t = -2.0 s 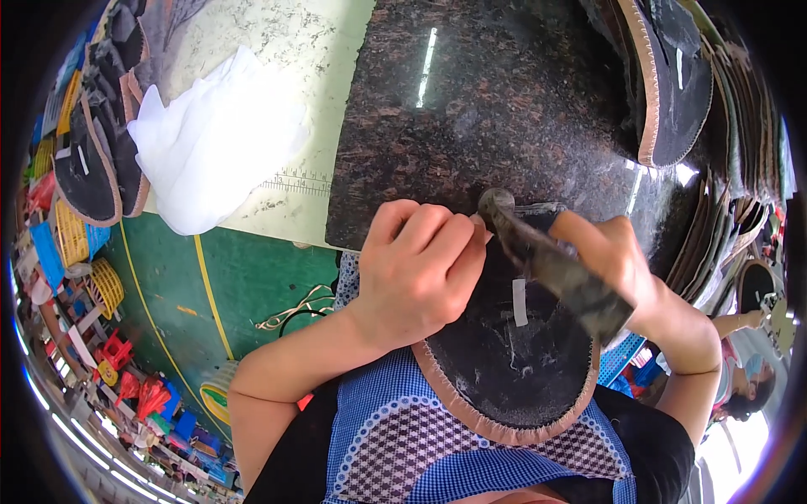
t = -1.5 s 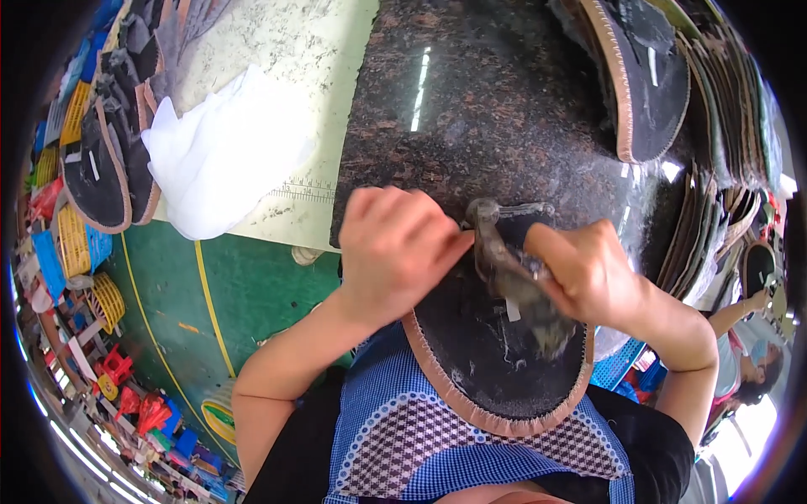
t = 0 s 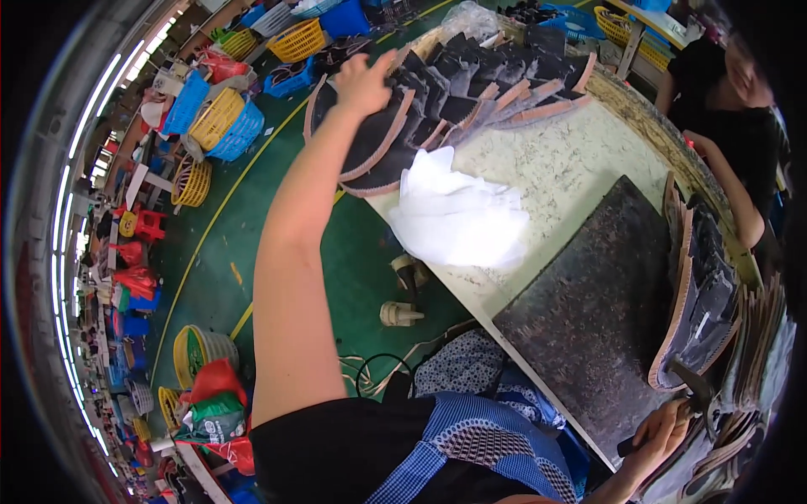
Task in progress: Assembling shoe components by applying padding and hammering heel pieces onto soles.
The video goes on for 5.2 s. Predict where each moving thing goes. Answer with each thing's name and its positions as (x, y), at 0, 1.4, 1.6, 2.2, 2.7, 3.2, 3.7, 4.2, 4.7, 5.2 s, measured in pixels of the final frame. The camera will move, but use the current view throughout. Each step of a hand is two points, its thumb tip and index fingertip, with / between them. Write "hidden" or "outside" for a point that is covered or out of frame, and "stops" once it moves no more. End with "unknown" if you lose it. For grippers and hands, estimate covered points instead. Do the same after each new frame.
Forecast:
metal cobbler's hammer: (681, 401) (444, 82) (457, 79) (649, 357) (618, 471) (608, 421) (605, 426) (610, 424) (611, 412) (582, 416)
black shoe upper with tan trim: (359, 129) (289, 150) (242, 174) (525, 388) (522, 426) (510, 435) (506, 439) stops
left hand: (386, 89)/(398, 63) (258, 166)/(260, 162) (207, 182)/(200, 160) (542, 329)/(573, 303) (584, 364)/(590, 362) (567, 359)/(583, 361) (565, 363)/(580, 360) (560, 365)/(579, 361) (558, 366)/(573, 362) (551, 365)/(563, 362)
right hand: (678, 405)/(667, 411) (440, 107)/(447, 93) (435, 92)/(463, 88) (621, 375)/(617, 362) (598, 461)/(598, 457) (586, 426)/(596, 414) (581, 421)/(597, 414) (581, 424)/(602, 413) (590, 409)/(606, 404) (586, 416)/(601, 404)

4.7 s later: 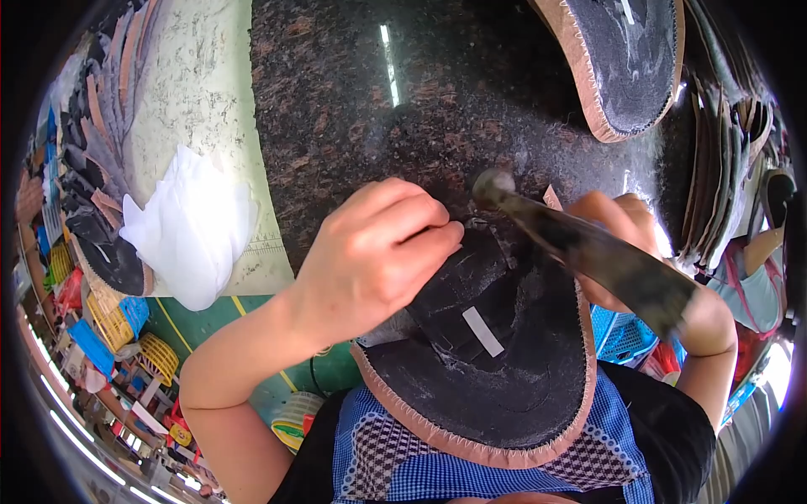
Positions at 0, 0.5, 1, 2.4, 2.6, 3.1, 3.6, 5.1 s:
metal cobbler's hammer: (583, 247) (536, 295) (534, 297) (528, 289) (529, 288) (524, 289) (528, 283) (525, 276)
left hand: (439, 249)/(450, 232) (427, 259)/(436, 245) (413, 263)/(433, 245) (415, 285)/(379, 275) (415, 272)/(382, 272) (388, 271)/(380, 276) (399, 267)/(393, 241) (407, 277)/(403, 271)
right hand: (542, 267)/(564, 242) (544, 282)/(552, 260) (540, 289)/(548, 257) (511, 317)/(497, 266) (508, 316)/(501, 266) (502, 313)/(495, 260) (510, 310)/(504, 286) (498, 296)/(497, 268)

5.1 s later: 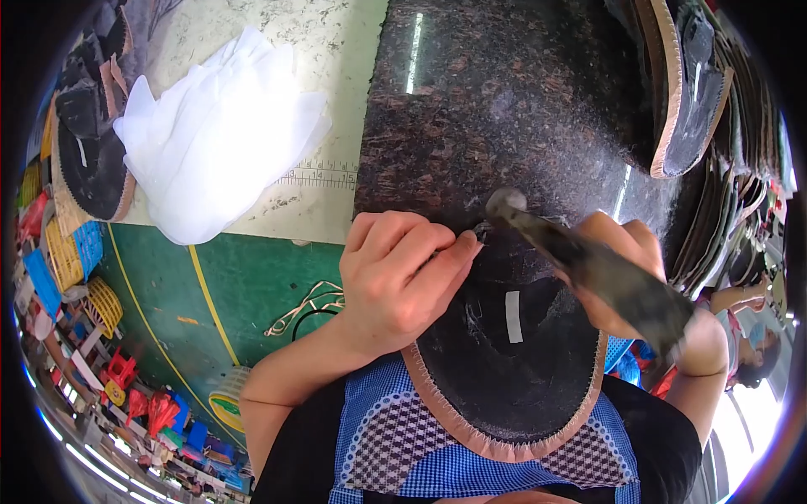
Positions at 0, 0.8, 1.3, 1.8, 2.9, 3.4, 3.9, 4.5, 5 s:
metal cobbler's hammer: (586, 265) (587, 285) (586, 235) (560, 239) (726, 286) (716, 225) outside (167, 118) (100, 125)
black shoe upper with tan trim: (507, 340) (512, 339) (510, 331) (513, 331) (659, 80) (691, 95) stops
black shoe upper with tan trim: (89, 154) (89, 154) (89, 154) (89, 154) (89, 154) (89, 154) (72, 180) (45, 237) (52, 324)
right hand: (556, 281)/(565, 254) (558, 297)/(567, 277) (552, 259)/(559, 242) (552, 275)/(554, 248) (725, 287)/(707, 294) (717, 222)/(701, 239) (422, 63)/(432, 75) (172, 143)/(199, 127) (111, 141)/(131, 117)

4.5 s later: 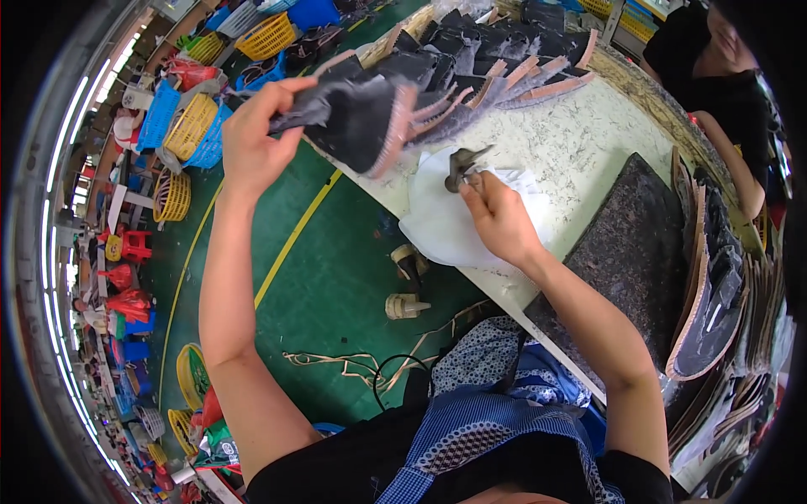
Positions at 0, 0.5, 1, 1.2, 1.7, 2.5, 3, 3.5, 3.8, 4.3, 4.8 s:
metal cobbler's hammer: (469, 174) (412, 120) (645, 270) (667, 360) (639, 442) (624, 410) (622, 411) (625, 404) (617, 412) (661, 384) (644, 385)
black shoe upper with tan trim: (343, 120) (329, 164) (528, 345) (569, 394) (556, 422) (572, 417) (577, 413) stops
left hand: (290, 126)/(283, 116) (261, 185)/(291, 144) (521, 294)/(545, 236) (595, 339)/(613, 320) (600, 363)/(606, 360) (589, 351)/(606, 351) stops
right hand: (464, 190)/(478, 197) (416, 139)/(429, 140) (640, 280)/(587, 274) (631, 385)/(624, 364) (623, 438)/(628, 434) (614, 410)/(624, 397) (612, 414)/(621, 400) (611, 401)/(630, 394) (610, 403)/(625, 396) (628, 399)/(631, 388) (628, 392)/(638, 379)

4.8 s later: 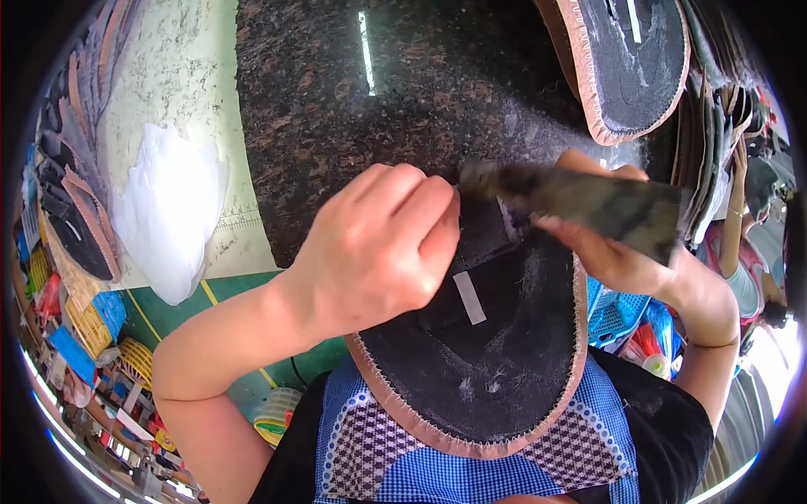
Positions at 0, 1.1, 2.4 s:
metal cobbler's hammer: (574, 204) (510, 264) (505, 241)
left hand: (428, 220)/(445, 203) (378, 229)/(383, 214) (395, 247)/(391, 232)
right hand: (551, 230)/(554, 203) (519, 242)/(524, 212) (493, 246)/(493, 216)

